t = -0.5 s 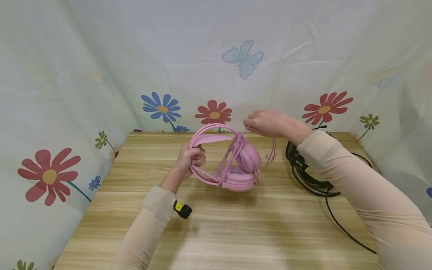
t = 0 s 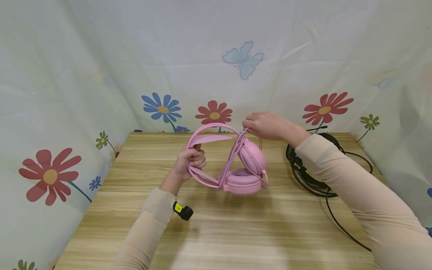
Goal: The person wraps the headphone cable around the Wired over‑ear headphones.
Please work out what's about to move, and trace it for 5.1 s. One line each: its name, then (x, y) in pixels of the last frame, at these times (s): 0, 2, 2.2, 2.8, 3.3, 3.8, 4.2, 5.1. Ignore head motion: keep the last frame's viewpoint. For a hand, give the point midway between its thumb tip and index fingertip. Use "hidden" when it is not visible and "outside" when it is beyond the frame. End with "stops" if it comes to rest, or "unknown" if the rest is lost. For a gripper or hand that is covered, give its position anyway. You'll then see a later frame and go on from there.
pink over-ear headphones: (231, 160) (233, 130) (230, 130) (221, 130) (220, 134) (224, 138) (224, 141) (220, 143)
left hand: (200, 155) (201, 140) (199, 139) (196, 140) (196, 142) (200, 143) (202, 146) (200, 147)
right hand: (249, 130) (236, 163) (234, 166) (235, 169) (234, 160) stops

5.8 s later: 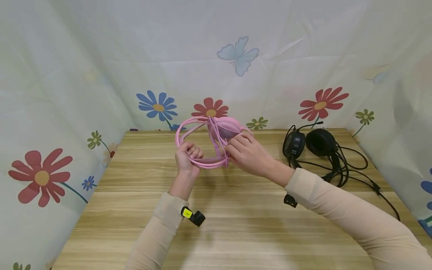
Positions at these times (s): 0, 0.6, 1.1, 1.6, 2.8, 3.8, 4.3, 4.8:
pink over-ear headphones: (214, 141) (211, 143) (208, 143) (207, 144) (209, 145) (197, 146) (189, 149) (183, 151)
left hand: (194, 147) (192, 148) (190, 148) (190, 148) (190, 144) (181, 150) (174, 153) (169, 155)
right hand: (230, 151) (227, 152) (227, 152) (226, 154) (228, 154) (217, 154) (210, 156) (208, 161)

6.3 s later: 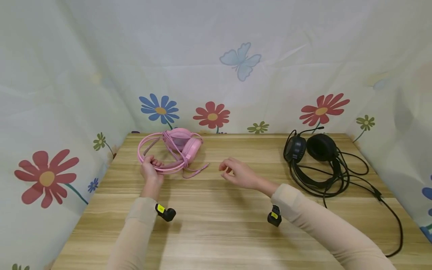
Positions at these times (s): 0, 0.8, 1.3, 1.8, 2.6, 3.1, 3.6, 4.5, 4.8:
pink over-ear headphones: (172, 151) (169, 152) (167, 158) stops
left hand: (158, 156) (157, 162) (150, 167) (149, 169) (148, 160) (156, 153) (170, 150) (187, 161) (193, 166)
right hand: (224, 171) (229, 173) (231, 173) (234, 173) (237, 173) (246, 171) (266, 163) (299, 170) (301, 177)

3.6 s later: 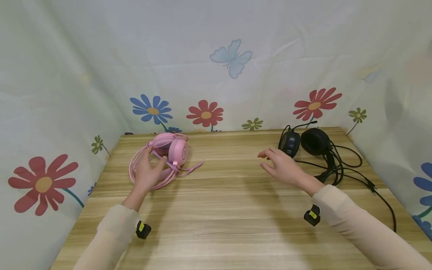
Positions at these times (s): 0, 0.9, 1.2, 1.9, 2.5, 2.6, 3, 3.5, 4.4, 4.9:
black over-ear headphones: (308, 154) (308, 154) (308, 154) (308, 155) (308, 154) (308, 153) (309, 146) (307, 142) (289, 146) (280, 148)
left hand: (164, 151) (181, 161) (187, 166) (202, 174) (209, 179) (210, 179) (213, 181) (216, 179) (252, 163) (267, 154)
right hand: (261, 160) (294, 165) (296, 173) (297, 174) (294, 172) (295, 172) (298, 159) (305, 137) (292, 127) (281, 127)

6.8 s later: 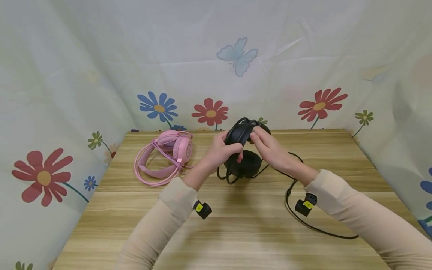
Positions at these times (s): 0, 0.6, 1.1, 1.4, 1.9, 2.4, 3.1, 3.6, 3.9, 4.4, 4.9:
black over-ear headphones: (243, 149) (237, 145) (233, 141) (232, 139) (228, 139) (215, 137) (207, 142) (209, 144) (211, 145) (217, 148) (221, 153)
left hand: (245, 143) (238, 137) (224, 134) (219, 134) (209, 134) (197, 134) (193, 137) (194, 141) (195, 143) (200, 144) (203, 149)
right hand: (250, 137) (248, 136) (271, 128) (269, 138) (250, 168) (260, 169) (268, 157) (265, 142) (260, 142) (247, 142) (239, 137)

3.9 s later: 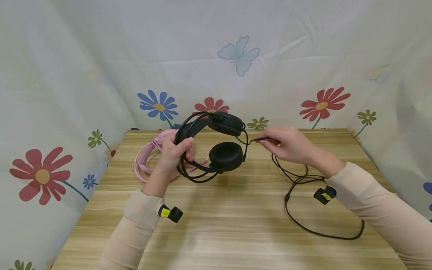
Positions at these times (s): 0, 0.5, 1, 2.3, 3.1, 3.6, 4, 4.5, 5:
black over-ear headphones: (211, 146) (217, 149) (221, 153) (208, 140) (207, 137) (208, 142) (216, 145) (220, 151) (226, 160)
left hand: (195, 143) (199, 144) (202, 149) (183, 141) (180, 139) (184, 142) (192, 144) (198, 148) (200, 156)
right hand: (261, 142) (247, 142) (239, 138) (261, 157) (261, 162) (265, 144) (259, 134) (246, 133) (244, 121)

